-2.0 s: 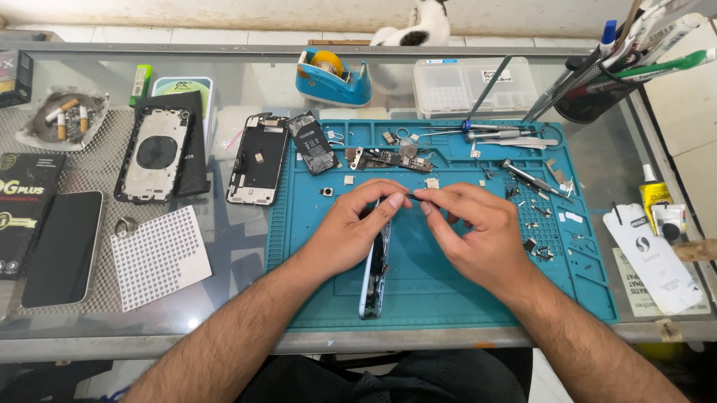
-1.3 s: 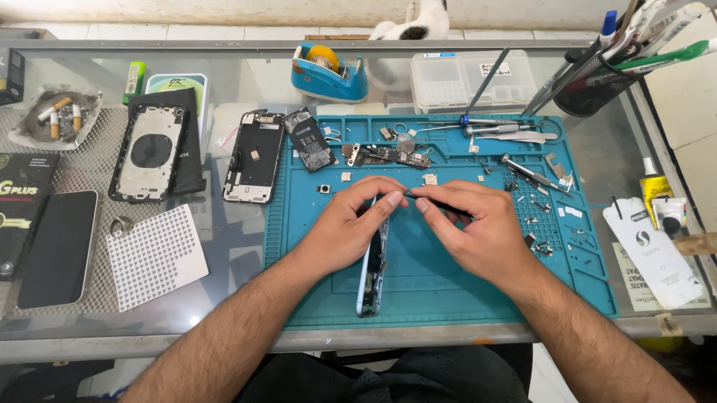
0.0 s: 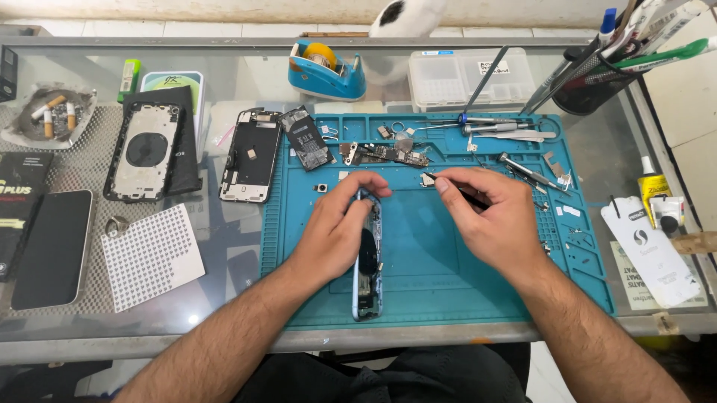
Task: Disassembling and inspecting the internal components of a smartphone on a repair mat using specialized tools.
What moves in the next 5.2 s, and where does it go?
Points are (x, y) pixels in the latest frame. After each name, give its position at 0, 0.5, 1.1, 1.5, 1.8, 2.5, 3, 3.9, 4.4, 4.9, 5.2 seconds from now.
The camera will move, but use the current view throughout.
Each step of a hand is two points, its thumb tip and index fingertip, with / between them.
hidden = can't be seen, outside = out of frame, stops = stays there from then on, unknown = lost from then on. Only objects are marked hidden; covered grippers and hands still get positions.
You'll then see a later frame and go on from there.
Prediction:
light blue phone housing: (367, 256) (349, 250) (294, 263) (327, 276) (360, 259) (380, 250) (444, 204) (417, 258) (401, 258) stops
black tweezers: (460, 193) (465, 190) (461, 190) (475, 183) (472, 190) (435, 220) (514, 179) (468, 227) (453, 232) (454, 229) (465, 209)
left hand: (360, 200)/(388, 185) (314, 189)/(346, 163) (269, 203)/(301, 181) (303, 212)/(326, 198) (331, 198)/(356, 184) (342, 193)/(368, 173) (273, 169)/(293, 168) (285, 170)/(290, 162) (286, 169)/(292, 163) (271, 163)/(278, 153) (261, 159)/(271, 151)
right hand: (443, 178)/(435, 178) (449, 176)/(442, 175) (445, 178)/(438, 172) (458, 174)/(453, 163) (454, 182)/(447, 174) (408, 226)/(398, 229) (480, 182)/(470, 186) (438, 232)/(434, 243) (417, 233)/(421, 237) (418, 234)/(420, 232) (435, 213)/(428, 210)

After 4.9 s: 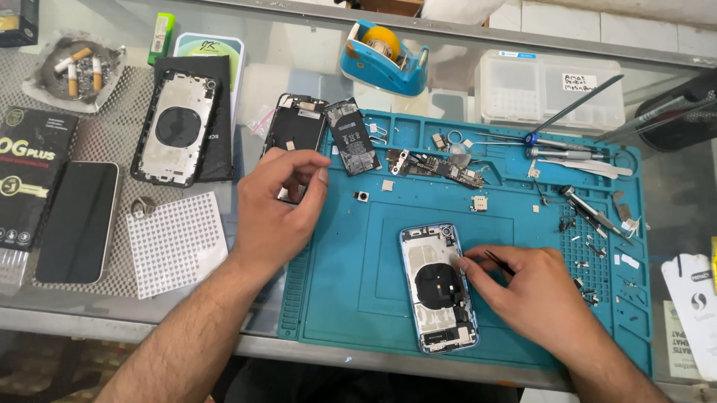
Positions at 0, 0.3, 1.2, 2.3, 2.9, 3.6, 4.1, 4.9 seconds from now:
black tweezers: (503, 266) (522, 249) (451, 267) (479, 241) (476, 238) (518, 219) (548, 196) (502, 234)
black phone battery: (352, 137) (352, 137) (352, 137) (354, 136) (346, 123) (349, 137) stops
left hand: (320, 173)/(329, 165) (310, 169)/(322, 162) (323, 181)/(340, 180) (357, 181)/(359, 158) (345, 151)/(349, 141) (354, 181)/(355, 165) (337, 153)/(346, 145) (335, 156)/(331, 161)
right hand: (463, 266)/(463, 260) (486, 247)/(477, 240) (443, 274)/(431, 239) (466, 241)/(460, 217) (464, 237)/(461, 216) (499, 211)/(495, 200) (529, 191)/(519, 187) (473, 227)/(468, 216)

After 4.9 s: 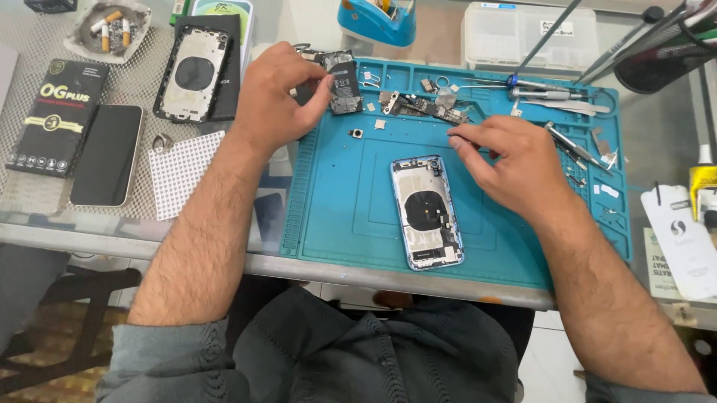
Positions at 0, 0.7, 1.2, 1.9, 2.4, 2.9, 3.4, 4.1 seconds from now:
light blue phone housing: (427, 212) (427, 212) (424, 209) (428, 180) (419, 175) (417, 155) (412, 161) (398, 208)
black tweezers: (479, 146) (474, 164) (466, 163) (513, 152) (549, 128) (529, 150) hidden hidden
left hand: (330, 78)/(327, 84) (410, 215)/(386, 225) (396, 198)/(381, 208) (412, 160)/(419, 161) (435, 198)/(416, 157) (426, 184)/(417, 130) (424, 187)/(416, 142) (396, 169)/(393, 206)
right hand: (454, 141)/(450, 132) (455, 161)/(450, 152) (454, 163)/(446, 149) (474, 135)/(460, 133) (504, 100)/(494, 108) (486, 132)/(476, 85) (476, 153)/(458, 113) (477, 115)/(469, 100)

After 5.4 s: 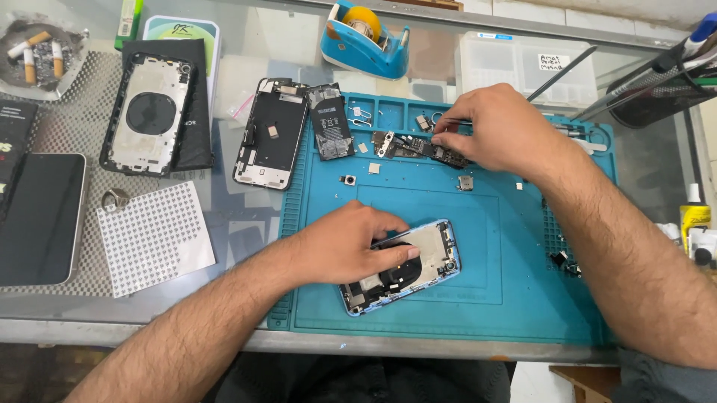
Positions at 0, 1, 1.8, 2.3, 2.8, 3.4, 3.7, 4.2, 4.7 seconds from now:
black tweezers: hidden hidden (507, 268) (484, 260) (509, 237) (511, 243) (507, 248) (511, 269) (529, 263)
left hand: (412, 259)/(411, 241) (413, 245)/(410, 250) (407, 249)/(393, 209) (401, 232)/(402, 233) (394, 231)/(372, 227) (419, 244)/(415, 231) (432, 256)/(444, 247) (434, 261)/(440, 259) (404, 236)/(400, 231)
right hand: (444, 135)/(439, 125) (475, 158)/(470, 153) (472, 266)/(460, 255) (472, 259)/(459, 244) (464, 228)/(457, 222) (462, 236)/(455, 234) (453, 240)/(444, 237) (447, 254)/(448, 249) (473, 247)/(478, 255)

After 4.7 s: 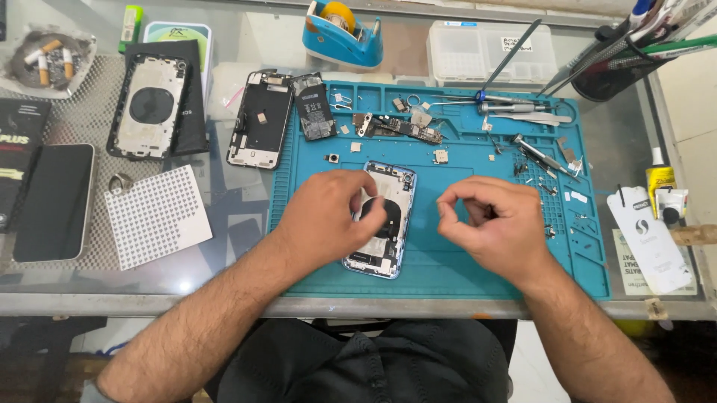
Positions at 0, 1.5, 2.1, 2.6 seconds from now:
light blue phone housing: (382, 219) (414, 224) (403, 227) (398, 231)
black tweezers: (488, 212) (458, 198) (448, 192) (452, 200)
left hand: (379, 198)/(376, 196) (428, 194)/(415, 159) (407, 201)/(416, 160) (401, 204)/(411, 167)
right hand: (440, 204)/(443, 208) (431, 208)/(429, 209) (432, 197)/(427, 200) (434, 188)/(434, 194)

